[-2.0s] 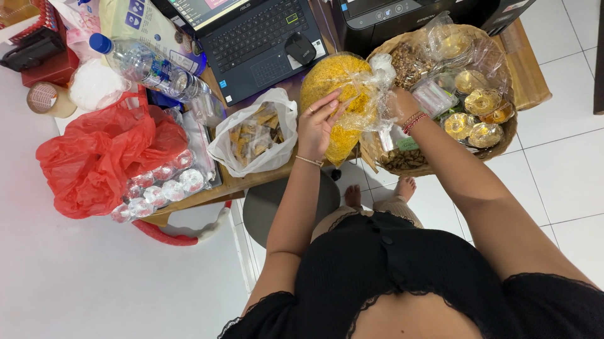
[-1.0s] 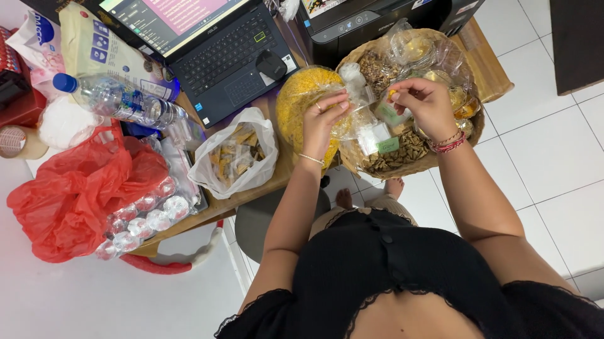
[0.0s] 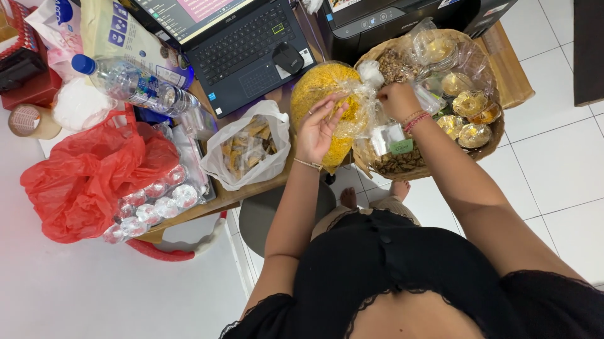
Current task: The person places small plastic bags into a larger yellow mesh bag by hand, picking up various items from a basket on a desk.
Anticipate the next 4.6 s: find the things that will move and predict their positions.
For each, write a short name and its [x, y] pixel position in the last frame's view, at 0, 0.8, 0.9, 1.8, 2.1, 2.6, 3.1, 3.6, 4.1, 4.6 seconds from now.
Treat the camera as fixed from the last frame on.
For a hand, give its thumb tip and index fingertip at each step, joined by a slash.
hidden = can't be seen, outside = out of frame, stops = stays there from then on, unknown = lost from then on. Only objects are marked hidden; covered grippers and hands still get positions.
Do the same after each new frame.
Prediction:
small clear plastic pouch with yellow grains: [350, 110] [384, 117] [386, 118] [411, 122] [418, 127] [417, 128] [414, 127] [415, 125] [410, 119] [416, 125]
left hand: [330, 104]/[331, 95] [378, 103]/[381, 93] [381, 104]/[385, 94] [405, 122]/[406, 109] [413, 128]/[414, 118] [415, 132]/[415, 115] [413, 130]/[412, 111] [411, 127]/[411, 107] [408, 127]/[407, 101] [413, 129]/[412, 106]
right hand: [381, 99]/[375, 99] [404, 157]/[397, 157] [405, 156]/[400, 157] [443, 118]/[445, 119] [432, 123]/[434, 128] [426, 137]/[427, 135] [436, 133]/[425, 131] [437, 136]/[418, 134] [439, 125]/[426, 126] [446, 116]/[456, 101]

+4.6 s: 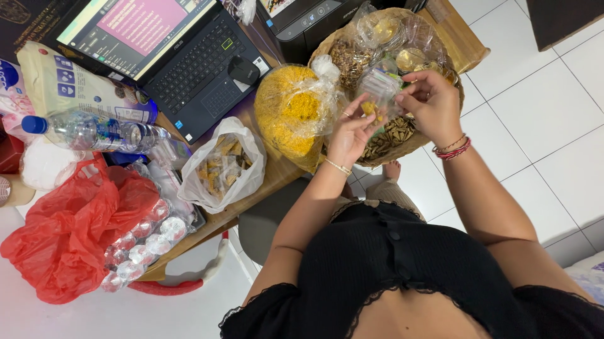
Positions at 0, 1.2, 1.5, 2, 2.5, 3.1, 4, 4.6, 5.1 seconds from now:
small clear plastic pouch with yellow grains: [376, 110] [378, 111] [380, 110] [393, 101] [416, 82] [418, 65] [391, 56] stops
left hand: [373, 115]/[368, 93] [384, 109]/[384, 96] [382, 111]/[385, 97] [395, 99]/[397, 89] [418, 85]/[419, 73] [417, 71]/[418, 56] [389, 48]/[385, 39] [387, 49]/[381, 39] [388, 51]/[380, 39]
right hand: [401, 96]/[405, 79] [382, 96]/[382, 95] [385, 94]/[389, 98] [398, 85]/[402, 85] [424, 59]/[429, 63] [425, 49]/[431, 51] [419, 12]/[422, 16] [418, 17]/[406, 20] [420, 4]/[429, 20]

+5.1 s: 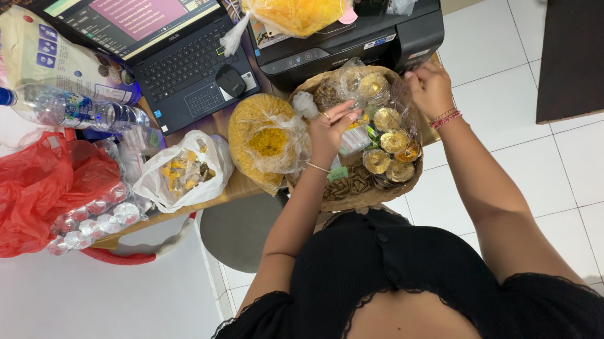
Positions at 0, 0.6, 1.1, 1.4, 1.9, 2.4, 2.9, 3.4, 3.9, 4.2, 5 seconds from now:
small clear plastic pouch with yellow grains: [358, 118] [337, 131] [318, 140] [311, 144] [307, 149] [306, 152] [308, 154] [307, 155] [309, 152] [309, 150] [261, 158]
left hand: [356, 115]/[353, 100] [338, 122]/[334, 105] [312, 135]/[310, 125] [305, 138]/[304, 129] [296, 144]/[297, 136] [293, 148]/[294, 144] [293, 153]/[296, 147] [289, 154]/[295, 150] [299, 158]/[299, 145] [299, 156]/[298, 141] [249, 162]/[249, 150]
right hand: [407, 71]/[413, 87] [344, 130]/[347, 123] [328, 136]/[329, 127] [319, 139]/[322, 128] [322, 139]/[319, 133] [320, 145]/[314, 146] [322, 146]/[318, 148] [322, 147]/[317, 151] [322, 145]/[317, 151] [325, 143]/[316, 127] [284, 148]/[275, 128]

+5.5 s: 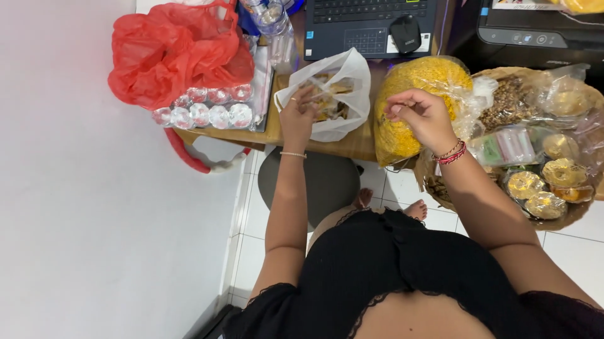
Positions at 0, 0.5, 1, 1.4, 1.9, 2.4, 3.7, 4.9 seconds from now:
small clear plastic pouch: hidden hidden hidden hidden hidden [456, 157] [464, 157] [512, 133]
left hand: [314, 104]/[310, 87] [366, 81]/[369, 75] [515, 102]/[538, 86] [446, 182]/[445, 178] [447, 166]/[440, 164] [446, 164]/[443, 161] [449, 162]/[447, 165] [499, 145]/[501, 134]
right hand: [394, 107]/[389, 99] [467, 95]/[463, 91] [525, 134]/[522, 137] [454, 156]/[456, 156] [451, 161]/[452, 163] [466, 154]/[467, 150] [477, 151]/[480, 150] [510, 137]/[542, 117]

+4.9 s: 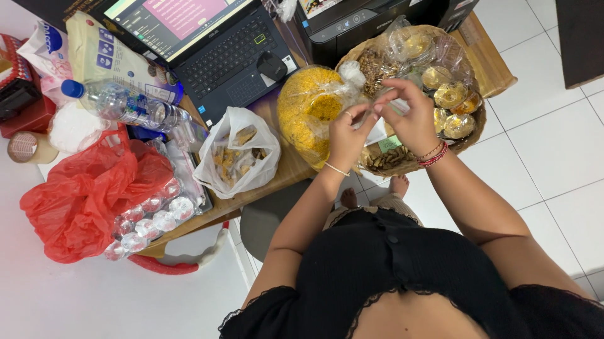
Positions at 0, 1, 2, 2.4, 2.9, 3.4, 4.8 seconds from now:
small clear plastic pouch: [376, 103] [338, 112] [286, 119] [292, 118] [306, 112] stops
left hand: [376, 116]/[372, 107] [336, 113]/[333, 103] [278, 121]/[277, 116] [285, 119]/[282, 114] [297, 114]/[293, 108] [298, 115]/[294, 108] [293, 116]/[290, 110]
right hand: [376, 106]/[382, 82] [361, 129]/[348, 76] [327, 117]/[327, 118] [324, 112]/[321, 111] [320, 102]/[315, 96] [317, 104]/[306, 106] [327, 98]/[321, 95]

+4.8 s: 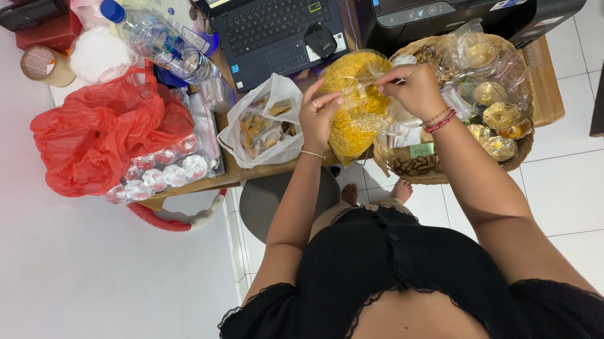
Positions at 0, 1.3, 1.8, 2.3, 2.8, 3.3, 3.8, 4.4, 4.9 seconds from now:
small clear plastic pouch: [354, 97] [365, 91] [387, 89] [415, 85] [433, 79] [444, 72] [452, 68] [442, 75] [438, 99]
left hand: [341, 98]/[338, 91] [351, 83]/[353, 75] [373, 84]/[374, 76] [400, 71]/[400, 65] [430, 62]/[423, 59] [444, 58]/[435, 55] [451, 57]/[442, 53] [436, 72]/[435, 63] [442, 82]/[440, 74]
right hand: [382, 88]/[377, 84] [388, 97]/[382, 98] [464, 46]/[456, 38] [431, 62]/[432, 60] [449, 51]/[446, 46] [495, 32]/[495, 20] [472, 51]/[467, 47] [471, 47]/[466, 48] [437, 151]/[433, 150]

